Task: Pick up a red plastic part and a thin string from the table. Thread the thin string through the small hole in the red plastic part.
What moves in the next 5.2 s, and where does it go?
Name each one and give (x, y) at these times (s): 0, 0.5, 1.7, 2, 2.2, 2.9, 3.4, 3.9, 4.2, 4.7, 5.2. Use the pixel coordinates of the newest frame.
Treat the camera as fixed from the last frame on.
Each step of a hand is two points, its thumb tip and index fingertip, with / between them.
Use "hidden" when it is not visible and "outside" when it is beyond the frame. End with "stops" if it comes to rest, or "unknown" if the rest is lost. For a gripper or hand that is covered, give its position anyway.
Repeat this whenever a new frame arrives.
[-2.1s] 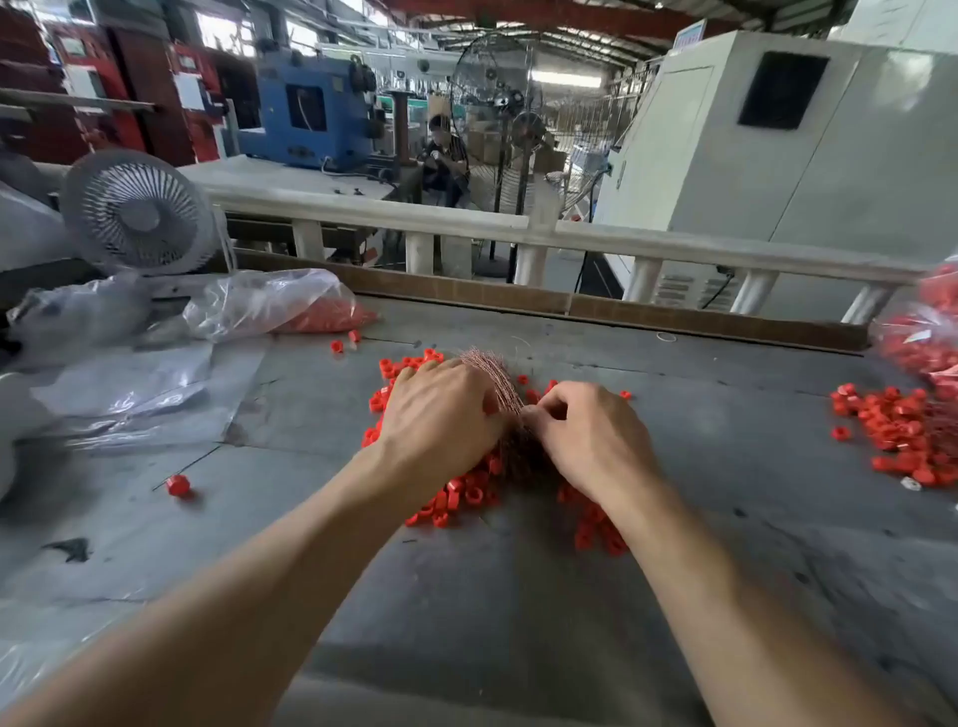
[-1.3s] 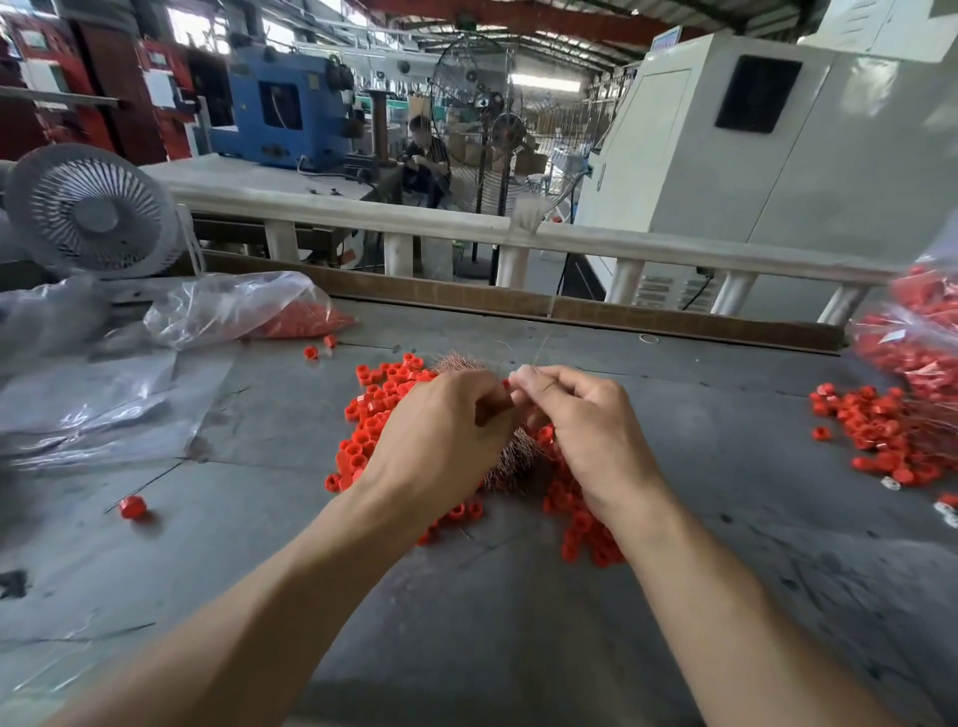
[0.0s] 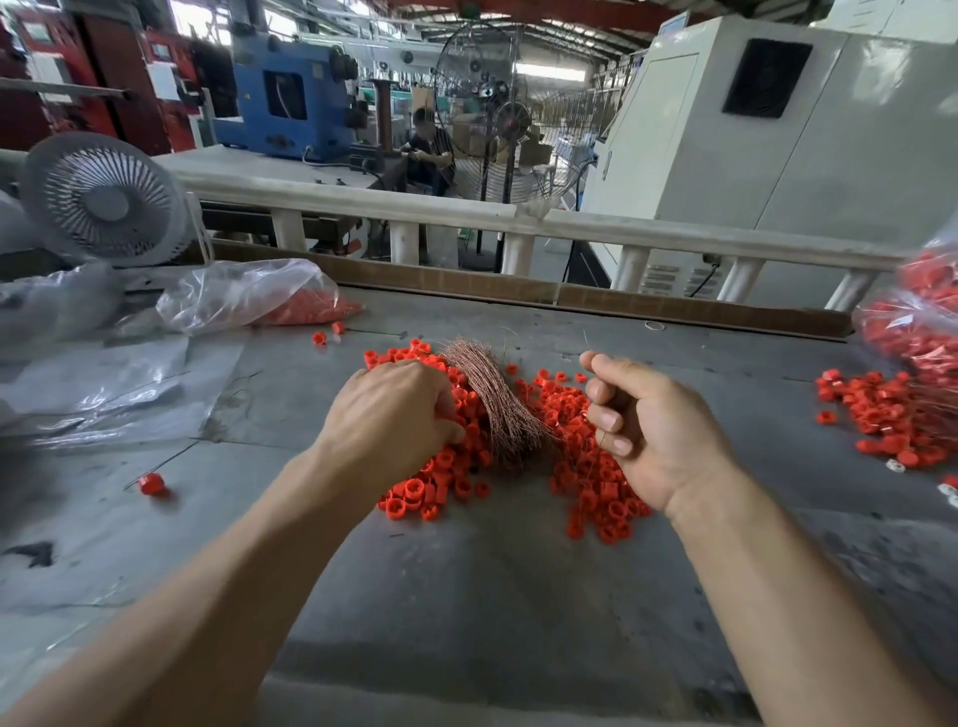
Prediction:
thin copper-colored string: (587, 402) (580, 456) (543, 421) (542, 423) (540, 420) (521, 406) (520, 408) (517, 405) (518, 407) (517, 406) (522, 388)
left hand: (467, 424)/(448, 413) (463, 398)/(454, 403) (519, 385)/(528, 354) (515, 378)/(531, 350) (510, 375)/(529, 349) (510, 375)/(526, 351) (507, 380)/(526, 353) (506, 378)/(529, 357) stops
right hand: (589, 367)/(580, 366) (572, 375)/(564, 374) (541, 367)/(537, 373) (542, 364)/(538, 366) (542, 366)/(537, 368) (535, 368)/(528, 378) (535, 369)/(531, 386) (544, 367)/(536, 382) (547, 366)/(538, 378) (542, 366)/(536, 372) (557, 369)/(533, 366)

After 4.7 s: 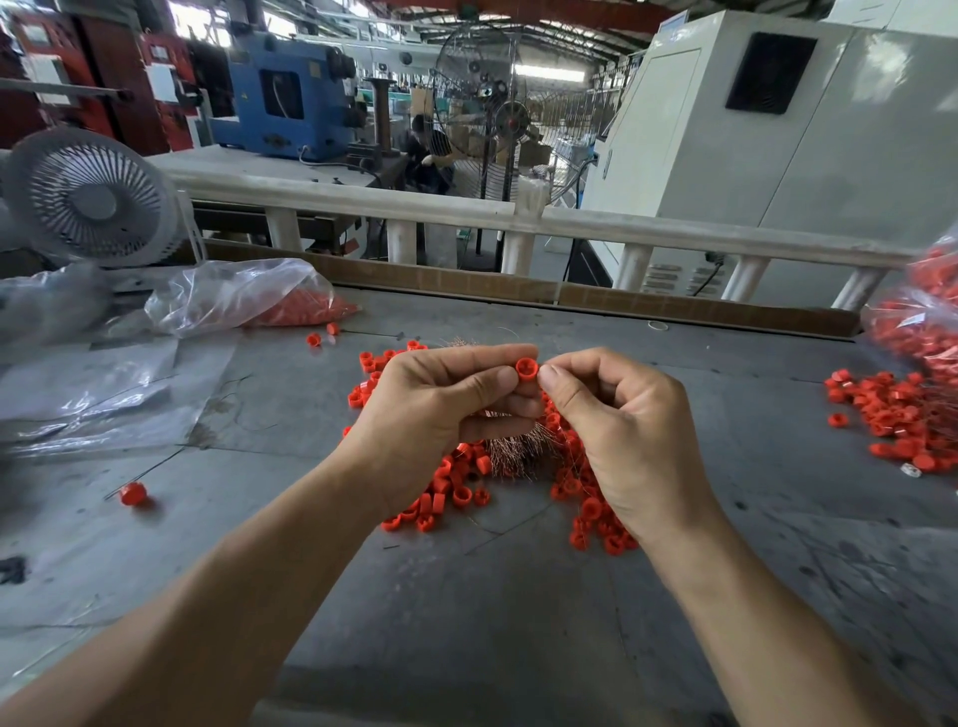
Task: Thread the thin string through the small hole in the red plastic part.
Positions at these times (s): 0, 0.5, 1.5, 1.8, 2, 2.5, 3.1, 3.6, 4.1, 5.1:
thin copper-colored string: (518, 411) (522, 391) (529, 394) (529, 394) (530, 394) (529, 396) hidden hidden hidden hidden
red plastic cap: (527, 367) (519, 359) (508, 364) (509, 363) (507, 364) (509, 367) (523, 372) stops
small red plastic insert: hidden hidden hidden hidden hidden (570, 425) (558, 359) (543, 368) (539, 368) (532, 369)
right hand: (544, 368)/(538, 375) (560, 371)/(534, 368) (587, 424)/(594, 428) (564, 438)/(566, 428) (563, 434)/(569, 432) (576, 411)/(578, 410) (563, 365)/(557, 353) (548, 372)/(540, 351) (545, 374)/(539, 355) (541, 377)/(533, 364)

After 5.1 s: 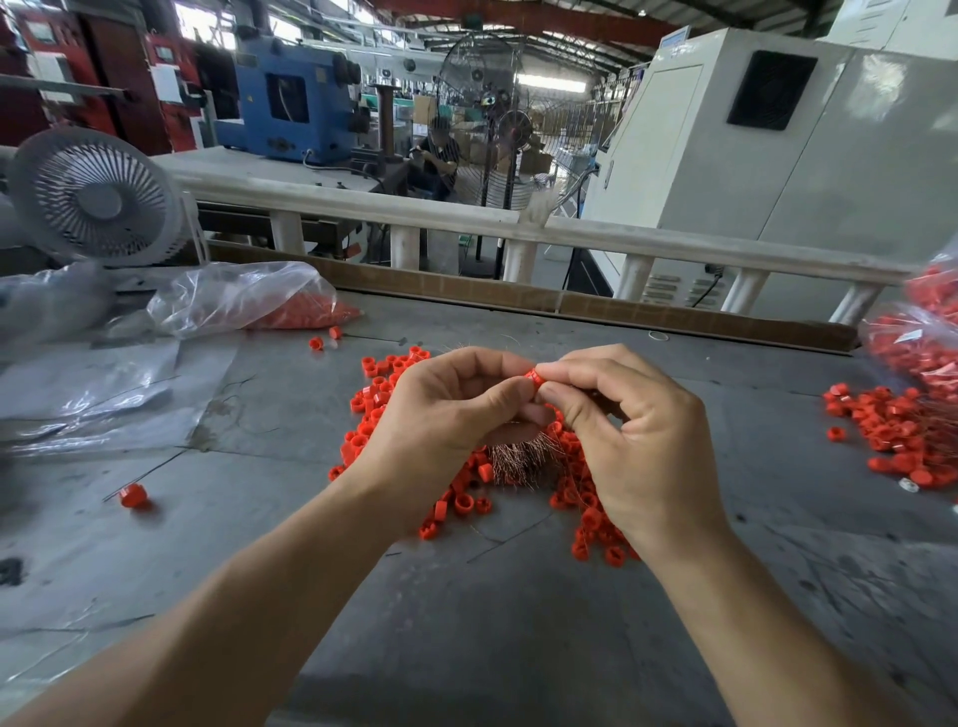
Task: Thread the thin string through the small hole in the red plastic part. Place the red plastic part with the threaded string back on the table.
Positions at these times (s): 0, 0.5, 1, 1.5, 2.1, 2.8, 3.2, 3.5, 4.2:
thin copper-colored string: hidden hidden hidden hidden hidden (513, 404) (500, 341) (486, 354) (449, 335)
red plastic cap: (533, 379) (533, 383) (527, 379) (522, 379) (517, 376) (520, 362) (533, 379) (526, 390) (512, 413)
small red plastic insert: (537, 378) (536, 382) (530, 378) (525, 379) (520, 376) (521, 362) (538, 379) (529, 390) (514, 413)
left hand: (526, 386)/(533, 379) (526, 390)/(535, 389) (520, 381)/(533, 385) (514, 376)/(536, 381) (504, 372)/(524, 378) (505, 365)/(518, 364) (512, 375)/(521, 379) (509, 372)/(509, 387) (493, 378)/(492, 383)
right hand: (546, 386)/(539, 373) (535, 392)/(541, 376) (531, 379)/(539, 367) (526, 376)/(533, 365) (517, 369)/(524, 364) (527, 363)/(523, 345) (525, 382)/(525, 365) (518, 398)/(517, 374) (509, 418)/(505, 402)

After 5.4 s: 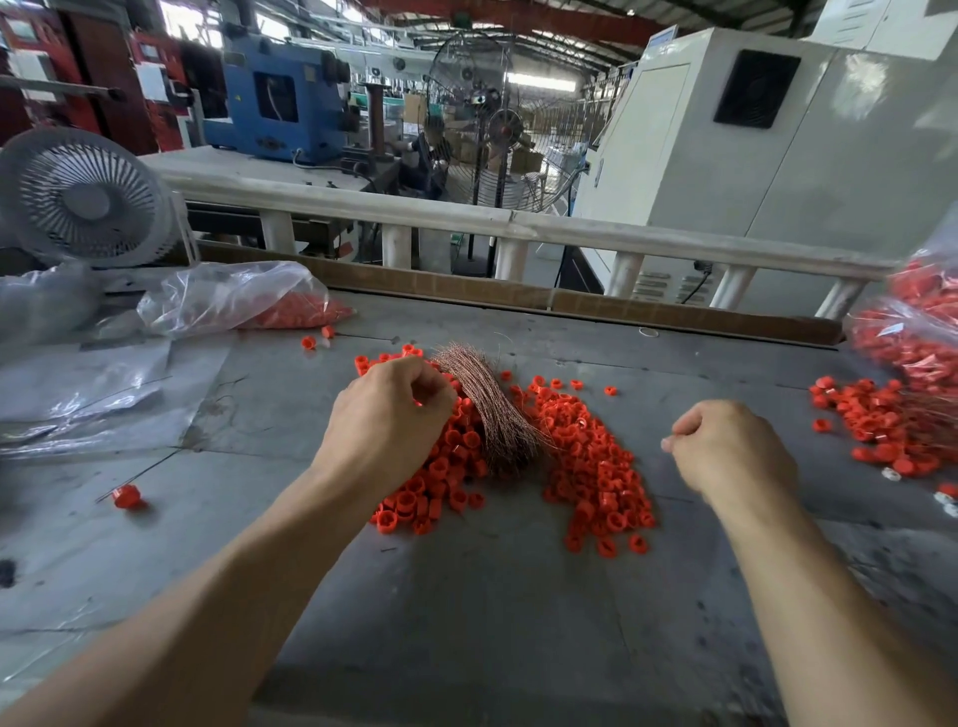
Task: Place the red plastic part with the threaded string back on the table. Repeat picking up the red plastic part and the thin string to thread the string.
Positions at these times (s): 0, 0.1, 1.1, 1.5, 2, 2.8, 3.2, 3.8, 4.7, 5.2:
thin copper-colored string: hidden hidden (517, 423) (530, 401) (649, 376) (553, 405) (533, 410) (526, 418) (518, 412) (521, 408)
left hand: (447, 383)/(449, 393) (448, 386)/(447, 396) (481, 425)/(484, 412) (478, 422)/(474, 416) (494, 384)/(501, 382) (508, 393)/(525, 360) (514, 395)/(513, 368) (510, 397)/(519, 373) (504, 378)/(517, 365) (496, 383)/(515, 369)
right hand: (669, 442)/(675, 438) (665, 445)/(669, 439) (540, 428)/(546, 433) (556, 380)/(562, 390) (664, 336)/(656, 347) (548, 372)/(539, 356) (525, 386)/(518, 377) (535, 383)/(529, 371) (532, 386)/(533, 386) (536, 387)/(532, 387)

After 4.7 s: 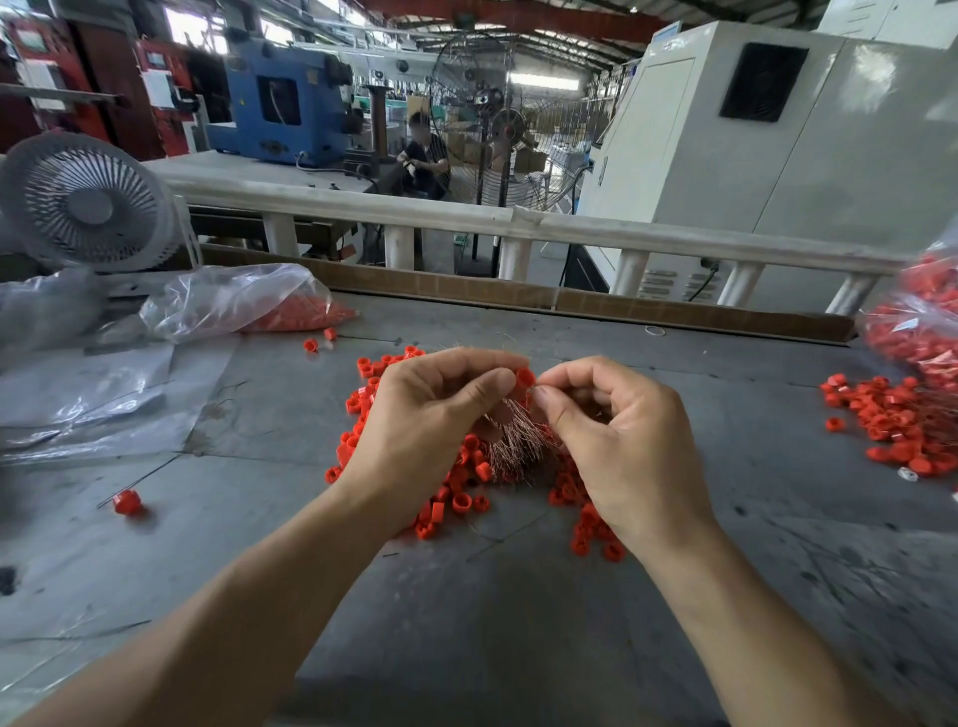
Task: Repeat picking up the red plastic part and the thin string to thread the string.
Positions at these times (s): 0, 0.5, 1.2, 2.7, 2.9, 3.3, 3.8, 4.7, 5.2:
thin copper-colored string: (521, 414) (524, 410) (529, 418) (537, 392) stops
right hand: (535, 388)/(536, 388) (540, 388)/(536, 388) (533, 389)/(531, 388) (543, 392)/(532, 362) (542, 396)/(526, 367) (599, 433)/(605, 442) (584, 434)/(586, 445) (591, 410)/(586, 425) (576, 375)/(567, 364)

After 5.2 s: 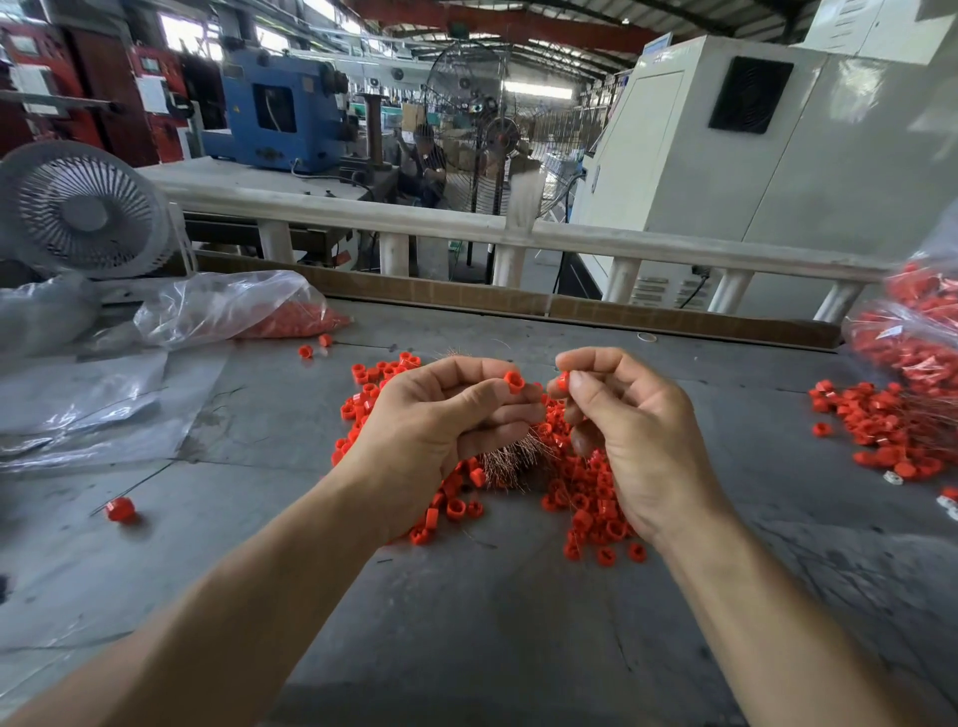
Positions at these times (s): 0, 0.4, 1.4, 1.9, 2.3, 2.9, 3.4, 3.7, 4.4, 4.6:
thin copper-colored string: (530, 402) (529, 404) hidden hidden hidden hidden hidden hidden (502, 417) (503, 409)
small red plastic insert: (564, 381) (542, 383) (523, 388) (522, 388) (522, 390) (517, 391) (518, 394) (513, 395) (511, 389) (517, 378)
left hand: (503, 386)/(516, 379) (503, 384)/(514, 379) (514, 397)/(522, 391) (511, 399)/(519, 393) (515, 395)/(522, 391) (506, 398)/(519, 398) (498, 390)/(519, 400) (498, 389)/(517, 404) (498, 386)/(509, 396) (497, 376)/(511, 388)
right hand: (569, 381)/(560, 371) (553, 382)/(546, 372) (530, 399)/(527, 391) (532, 403)/(526, 396) (533, 402)/(526, 389) (516, 402)/(523, 393) (515, 404)/(523, 393) (512, 400)/(524, 391) (514, 392)/(518, 384) (517, 384)/(516, 364)

